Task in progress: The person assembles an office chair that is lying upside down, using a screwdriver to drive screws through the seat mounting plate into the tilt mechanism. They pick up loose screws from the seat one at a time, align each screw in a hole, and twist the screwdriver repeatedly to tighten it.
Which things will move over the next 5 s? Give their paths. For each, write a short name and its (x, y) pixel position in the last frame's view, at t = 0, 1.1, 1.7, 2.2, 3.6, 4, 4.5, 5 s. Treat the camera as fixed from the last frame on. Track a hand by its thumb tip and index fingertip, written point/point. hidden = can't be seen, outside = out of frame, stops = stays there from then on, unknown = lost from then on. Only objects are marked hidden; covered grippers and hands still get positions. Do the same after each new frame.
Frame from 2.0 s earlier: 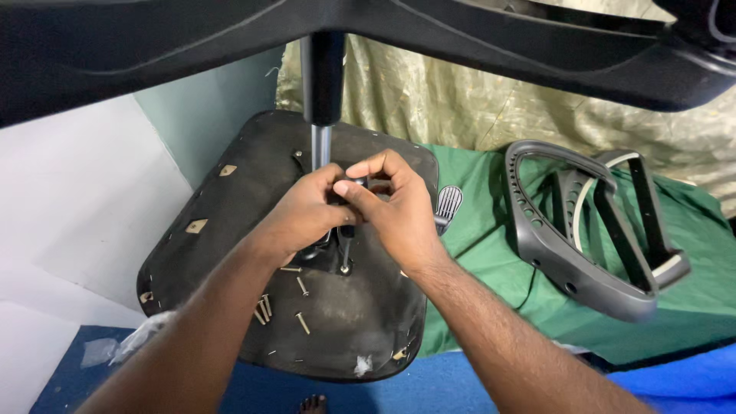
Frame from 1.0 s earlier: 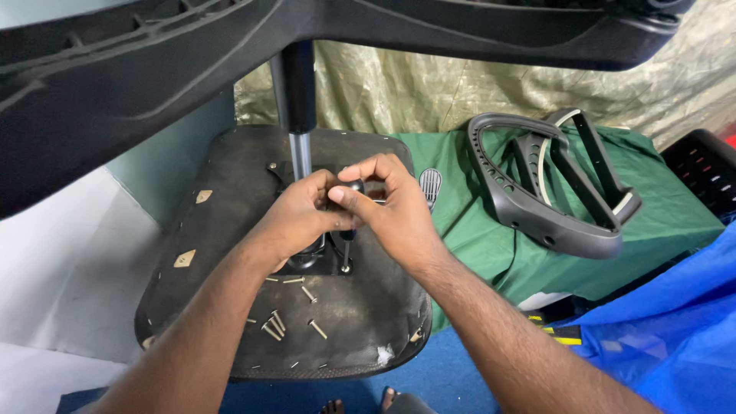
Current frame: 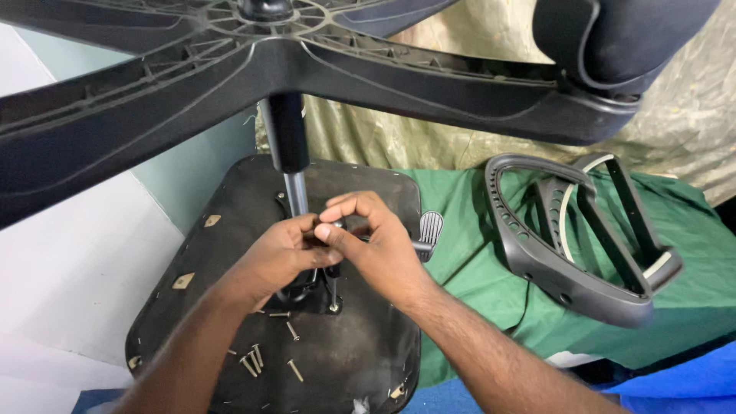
left hand: (340, 256)/(345, 233) (343, 253)/(341, 236) (344, 254)/(343, 232) (347, 253)/(344, 232) (346, 256)/(341, 232) (348, 263)/(339, 239) (348, 259)/(343, 236) (335, 252)/(334, 220)
right hand: (326, 232)/(330, 219) (325, 230)/(331, 220) (330, 233)/(335, 220) (334, 235)/(337, 228) (331, 237)/(328, 217) (331, 238)/(331, 223) (323, 236)/(321, 221) (321, 234)/(314, 224)

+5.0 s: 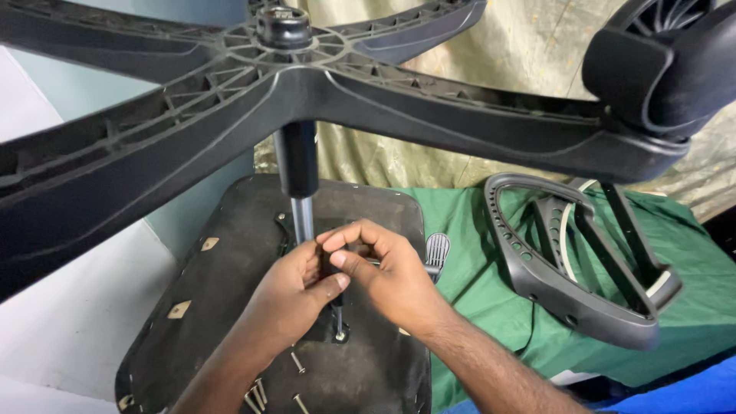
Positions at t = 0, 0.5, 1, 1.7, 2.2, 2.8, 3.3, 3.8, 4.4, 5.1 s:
left hand: (347, 276)/(345, 241) (344, 272)/(343, 251) (342, 276)/(341, 251) (349, 278)/(346, 255) (344, 280)/(342, 255) (345, 273)/(353, 258) (348, 279)/(354, 263) (346, 284)/(352, 259) (347, 279)/(354, 263) (346, 276)/(343, 256)
right hand: (333, 257)/(326, 247) (333, 253)/(328, 240) (332, 251)/(325, 242) (329, 258)/(333, 242) (330, 254)/(334, 244) (340, 252)/(331, 240) (340, 259)/(335, 241) (343, 261)/(342, 248) (340, 259)/(336, 243) (338, 255)/(331, 242)

